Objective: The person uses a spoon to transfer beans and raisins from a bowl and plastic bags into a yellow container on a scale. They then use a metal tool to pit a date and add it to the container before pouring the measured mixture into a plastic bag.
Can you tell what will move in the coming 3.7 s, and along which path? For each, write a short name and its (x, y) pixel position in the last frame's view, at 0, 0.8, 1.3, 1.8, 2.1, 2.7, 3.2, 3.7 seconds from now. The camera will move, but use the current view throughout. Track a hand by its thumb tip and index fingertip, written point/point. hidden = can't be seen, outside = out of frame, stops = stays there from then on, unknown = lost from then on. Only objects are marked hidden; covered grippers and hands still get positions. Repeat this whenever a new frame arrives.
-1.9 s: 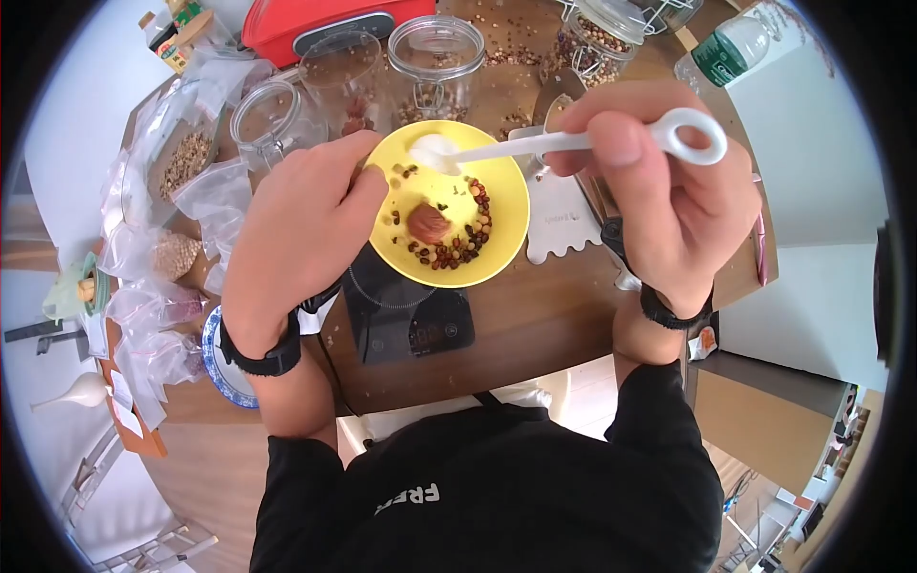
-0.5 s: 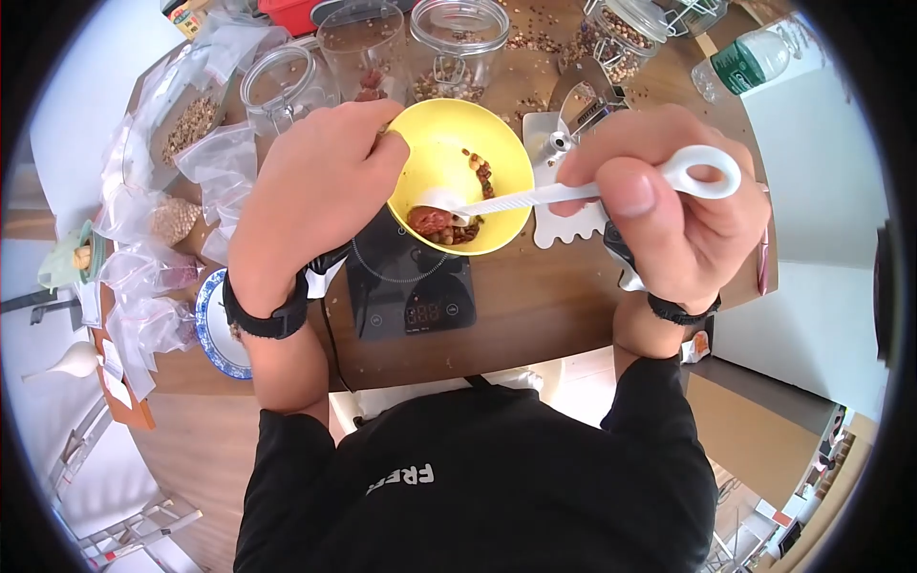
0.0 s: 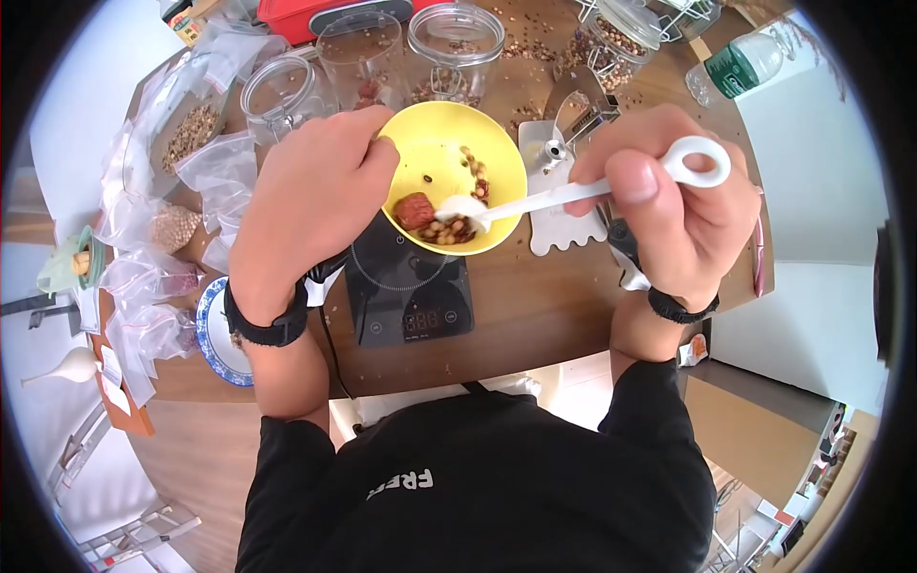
long white plastic spoon: (562, 195) (568, 149) (549, 141) (567, 148) (551, 212) (564, 197) (531, 171) (573, 165)
dried red date: (414, 211) (425, 208) (479, 157) (488, 207) (447, 240) (433, 231) (428, 198) (451, 218)
right hand: (610, 167)/(587, 159) (603, 126)/(593, 130) (585, 139)/(577, 126) (620, 126)/(607, 137) (595, 185)/(584, 179) (622, 157)/(597, 164) (573, 181)/(554, 155) (627, 125)/(610, 133)

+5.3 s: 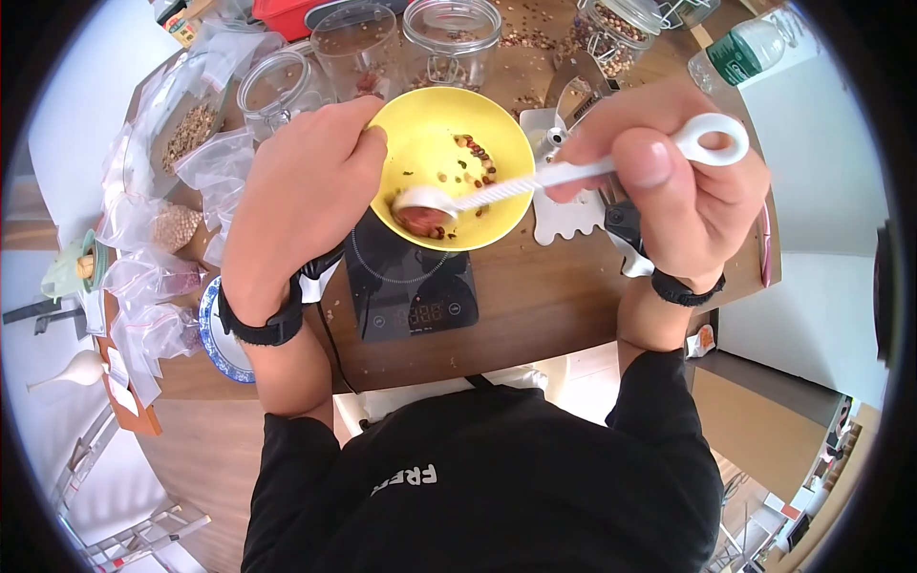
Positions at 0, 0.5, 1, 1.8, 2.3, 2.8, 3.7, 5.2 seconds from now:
yellow bowl: (450, 168) (437, 146) (433, 118) (434, 141) (430, 125) (430, 120) (422, 137) (364, 120)
long white plastic spoon: (552, 176) (600, 128) (544, 151) (528, 178) (535, 96) (550, 67) (567, 61) (404, 10)
dried red date: (423, 218) (404, 146) (384, 177) (364, 190) (380, 167) (394, 126) (432, 127) (318, 18)
left hand: (369, 130)/(375, 130) (353, 111)/(362, 113) (338, 95)/(347, 95) (344, 112)/(358, 108) (336, 105)/(347, 115) (331, 100)/(336, 111) (325, 111)/(340, 114) (294, 118)/(295, 131)
right hand: (622, 145)/(588, 138) (747, 145)/(674, 103) (681, 151)/(621, 126) (692, 172)/(620, 137) (672, 31)/(611, 42) (683, 20)/(625, 23) (691, 14)/(656, 18) (454, 13)/(447, 6)

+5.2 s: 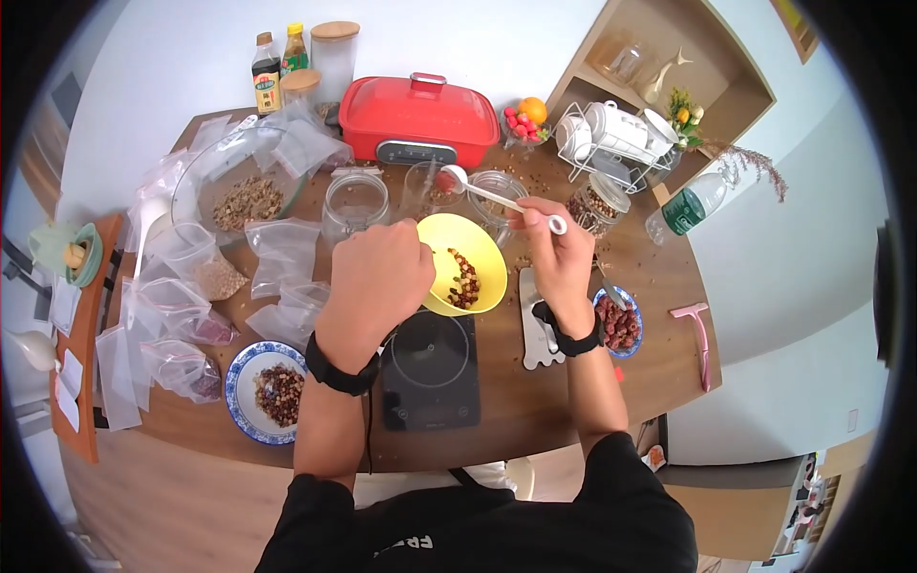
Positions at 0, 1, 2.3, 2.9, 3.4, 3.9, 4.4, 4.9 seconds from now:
yellow bowl: (457, 264) (465, 247) (455, 236) (465, 262) (475, 281) (471, 276) (457, 241) (449, 221)
long white plastic spoon: (499, 199) (516, 235) (583, 202) (586, 268) (549, 290) (551, 285) (509, 229) (555, 204)
left hand: (413, 246)/(402, 253) (422, 229)/(411, 241) (415, 220)/(407, 222) (431, 237)/(433, 225) (444, 250)/(452, 236) (442, 249)/(439, 245) (418, 224)/(410, 222) (409, 210)/(403, 203)
right hand: (528, 213)/(521, 204) (571, 200)/(546, 215) (628, 203)/(612, 203) (655, 270)/(636, 256) (583, 293)/(575, 285) (574, 284)/(567, 279) (564, 202)/(541, 212) (616, 203)/(591, 203)

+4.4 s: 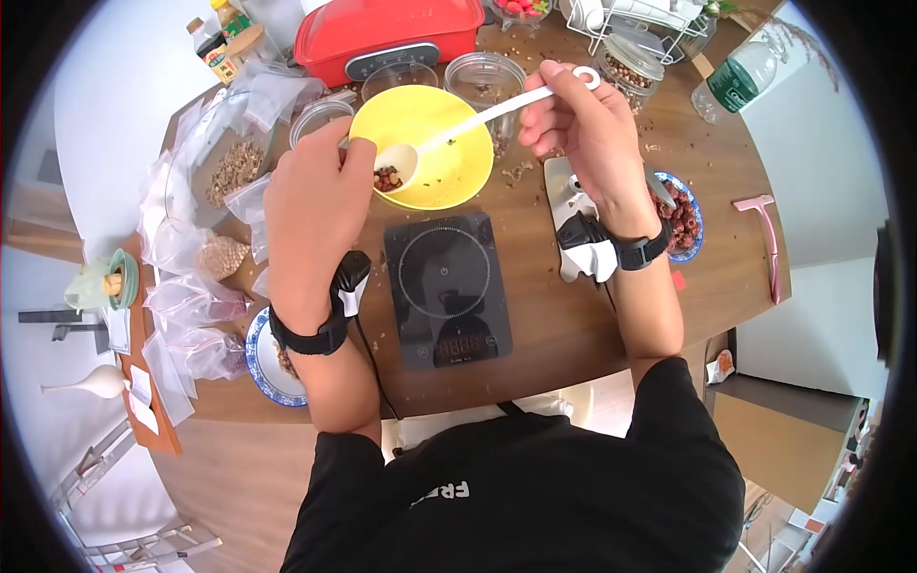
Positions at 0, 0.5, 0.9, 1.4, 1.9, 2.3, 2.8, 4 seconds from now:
yellow bowl: (421, 148) (404, 126) (413, 131) (418, 142) (452, 174) (447, 176) (424, 145) (449, 234)
long white plastic spoon: (484, 116) (539, 71) (548, 85) (599, 67) (537, 171) (520, 186) (506, 104) (662, 150)
left hand: (358, 144)/(359, 143) (343, 131)/(344, 124) (352, 132)/(354, 126) (357, 136)/(359, 118) (395, 152)/(407, 127) (396, 153)/(405, 130) (359, 134)/(363, 132) (395, 226)/(389, 228)
right hand: (553, 66)/(525, 86) (629, 56)/(594, 61) (561, 79)/(564, 85) (651, 86)/(634, 81) (573, 187)/(569, 169) (537, 180)/(537, 174) (580, 62)/(545, 82) (719, 115)/(702, 101)

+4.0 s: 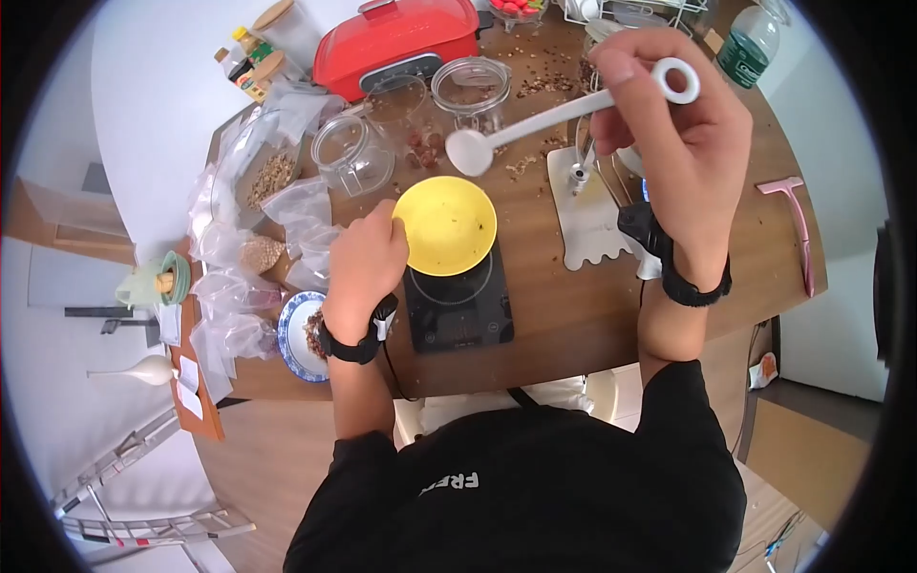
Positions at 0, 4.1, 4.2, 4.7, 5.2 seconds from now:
yellow bowl: (444, 225) (442, 260) stops
long white plastic spoon: (566, 112) (490, 256) stops
clip-top glass jar full of mixed beans: (598, 50) (598, 50) (598, 50) (598, 50) (541, 67)

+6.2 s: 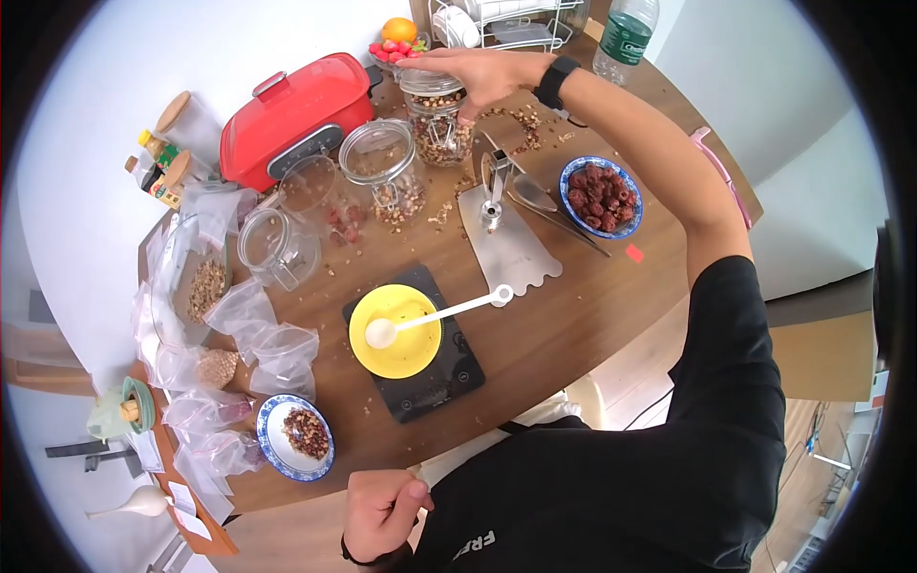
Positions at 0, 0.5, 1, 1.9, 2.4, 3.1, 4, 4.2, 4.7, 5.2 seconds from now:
clip-top glass jar full of mixed beans: (438, 117) (448, 116) (453, 118) (454, 119) (459, 123) (459, 121) (454, 121) stops
left hand: (421, 483)/(426, 506) (417, 489)/(427, 512) (433, 489)/(438, 509) (437, 488)/(437, 504) (441, 489)/(441, 504) (453, 489)/(451, 504) (444, 479)/(445, 496) stops
right hand: (464, 117)/(399, 63) (454, 118)/(422, 55) (482, 123)/(439, 54) (444, 119)/(444, 62) (434, 119)/(459, 73) (444, 113)/(445, 49) (436, 112)/(419, 54) (437, 111)/(423, 55) (460, 109)/(413, 62) (399, 92)/(421, 59)

